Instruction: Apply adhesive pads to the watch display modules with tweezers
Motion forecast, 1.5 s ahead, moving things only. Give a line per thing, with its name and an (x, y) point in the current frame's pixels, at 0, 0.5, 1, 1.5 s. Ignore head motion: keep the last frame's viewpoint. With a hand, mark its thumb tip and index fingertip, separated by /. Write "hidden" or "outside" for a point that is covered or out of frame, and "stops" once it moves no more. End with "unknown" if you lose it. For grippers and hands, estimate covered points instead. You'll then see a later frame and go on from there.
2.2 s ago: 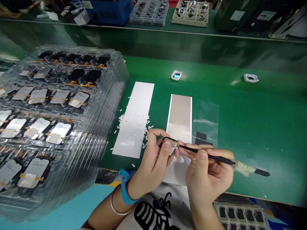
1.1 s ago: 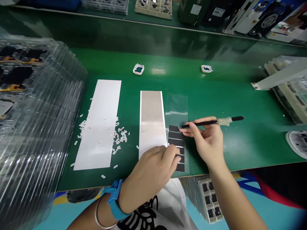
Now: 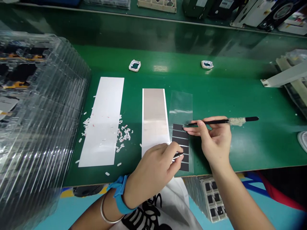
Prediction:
black tweezers with taped handle: (222, 121) (218, 120) (240, 128) (212, 160)
watch display module: (177, 155) (177, 152) (171, 149) (150, 142)
left hand: (178, 155)/(181, 155) (180, 153)/(184, 150) (174, 147)/(181, 139) (155, 145)/(160, 119)
right hand: (198, 119)/(207, 120) (194, 120)/(202, 120) (206, 124)/(217, 125) (171, 148)/(185, 150)

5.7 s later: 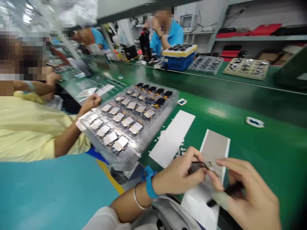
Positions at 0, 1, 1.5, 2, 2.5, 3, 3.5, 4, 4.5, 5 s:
black tweezers with taped handle: (225, 194) (222, 163) (230, 178) (204, 181) (224, 161) (221, 166) (216, 163) (241, 185) stops
watch display module: (198, 167) (200, 177) (190, 158) (191, 160) (192, 159) (191, 159) (191, 158) (198, 164) stops
left hand: (205, 173)/(205, 166) (207, 183)/(211, 185) (195, 158)/(195, 161) (198, 160)/(198, 162) (195, 158)/(192, 158) (193, 157)/(193, 159) (196, 159)/(193, 159) (200, 165)/(200, 165) stops
right hand: (208, 175)/(213, 166) (210, 159)/(207, 159) (208, 160)/(205, 159) (207, 161)/(200, 158) (202, 157)/(199, 166) (198, 159)/(196, 164) (203, 158)/(200, 163) (217, 173)/(218, 175) (218, 171)/(219, 173) (217, 172)/(214, 173)

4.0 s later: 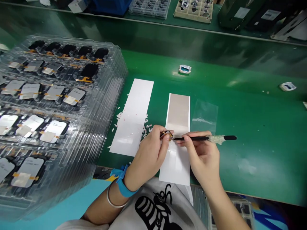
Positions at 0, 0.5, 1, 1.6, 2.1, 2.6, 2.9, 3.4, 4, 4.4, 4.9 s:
black tweezers with taped handle: (204, 138) (203, 137) (202, 137) (228, 150) (229, 151) (223, 145) (225, 147) (247, 152) (218, 148) (216, 150) (213, 151)
watch display module: (166, 135) (165, 135) (165, 134) (170, 138) (174, 139) (171, 138) (171, 139) (173, 141) (177, 137) (178, 136) (175, 138)
small beige adhesive pad: hidden hidden hidden (173, 136) (177, 137) (180, 136) (179, 137) (192, 129) hidden hidden hidden
left hand: (168, 136)/(168, 136) (167, 135)/(167, 134) (167, 135)/(167, 134) (166, 130)/(167, 134) (171, 132)/(173, 135) (171, 131)/(171, 135) (171, 134)/(172, 136) (172, 136)/(172, 138) (180, 138)/(185, 138) (177, 138)/(181, 139) (179, 138)/(177, 133)
right hand: (184, 136)/(185, 137) (184, 134)/(186, 134) (184, 135)/(181, 136) (206, 140)/(213, 145) (207, 142)/(212, 145) (212, 137)/(213, 141) (212, 138)/(213, 142) (230, 140)/(227, 140) (184, 141)/(186, 143) (184, 141)/(186, 142) (183, 141)/(184, 142)

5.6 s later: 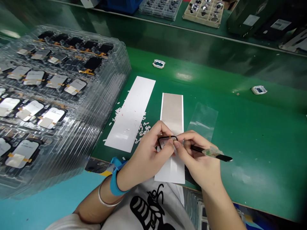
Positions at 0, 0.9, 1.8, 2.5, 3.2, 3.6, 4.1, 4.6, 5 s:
black tweezers with taped handle: (206, 151) (207, 147) (228, 149) (229, 152) (218, 153) (219, 154) (244, 159) (249, 166) (246, 145)
watch display module: (168, 141) (169, 142) (168, 138) (165, 135) (168, 136) (168, 137) (166, 139) (182, 147) (185, 154)
small beige adhesive pad: hidden hidden (177, 139) (180, 139) (172, 136) (172, 136) (167, 137) hidden hidden
left hand: (174, 139)/(171, 142) (173, 140)/(172, 143) (167, 132)/(171, 133) (174, 140)/(167, 128) (167, 132)/(171, 133) (167, 131)/(169, 134) (175, 138)/(168, 134) (189, 146)/(185, 153) (192, 156)/(189, 160)
right hand: (175, 142)/(175, 143) (176, 142)/(176, 143) (202, 141)/(211, 144) (204, 143)/(213, 147) (195, 142)/(204, 146) (193, 143)/(204, 146) (218, 145)/(231, 150) (220, 155)/(223, 158) (219, 139)/(221, 140)

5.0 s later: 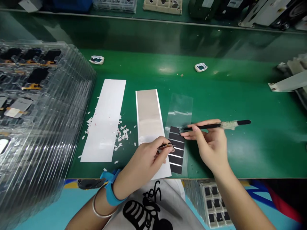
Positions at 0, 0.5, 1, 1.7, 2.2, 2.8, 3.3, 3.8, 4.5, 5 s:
black tweezers with taped handle: (216, 125) (211, 126) (224, 128) (204, 155) (199, 151) (199, 154) (205, 148) (191, 121) (180, 124) (167, 161)
watch display module: (166, 148) (166, 148) (164, 146) (149, 141) (148, 139) (150, 137) (148, 140) hidden outside (8, 77)
watch display module: (36, 77) (36, 77) (36, 77) (36, 77) (36, 77) (36, 77) (36, 77) (36, 77) (36, 68) (103, 181)
left hand: (171, 148)/(170, 152) (172, 147)/(171, 153) (169, 147)/(175, 142) (153, 140)/(157, 117) (151, 140)/(155, 116) (151, 138)/(155, 115) (150, 139)/(160, 122) unknown
right hand: (192, 125)/(197, 125) (191, 125)/(197, 125) (199, 125)/(206, 126) (168, 145)/(178, 145) (168, 141)/(176, 142) (166, 143)/(176, 144) (176, 141)/(183, 142) (171, 124)/(176, 120) (159, 129)/(157, 126) (148, 143)/(141, 142)

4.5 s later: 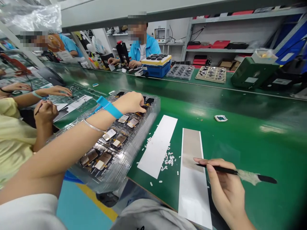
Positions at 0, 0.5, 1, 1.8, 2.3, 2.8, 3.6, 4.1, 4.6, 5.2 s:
black tweezers with taped handle: (233, 172) (225, 197) (202, 200) (208, 188) (200, 155) (207, 162) (206, 171) (242, 158) (238, 172) (239, 170)
watch display module: (144, 106) (173, 187) (183, 170) (182, 176) (180, 177) (179, 171) (179, 171) (188, 179) (199, 185) (199, 184)
left hand: (146, 110)/(143, 107) (171, 181)/(175, 184) (186, 172)/(187, 172) (186, 178)/(189, 179) (184, 178)/(184, 178) (181, 172)/(179, 172) (181, 169)/(180, 171) (189, 181)/(193, 180) (199, 188)/(203, 190) (199, 187)/(205, 183)
right hand: (208, 168)/(207, 164) (205, 174)/(201, 171) (194, 173)/(191, 170) (194, 165)/(192, 168) (185, 157)/(184, 159) (185, 167)/(185, 176) (184, 168)/(186, 175) (224, 156)/(212, 162) (215, 165)/(218, 168) (223, 166)/(227, 169)

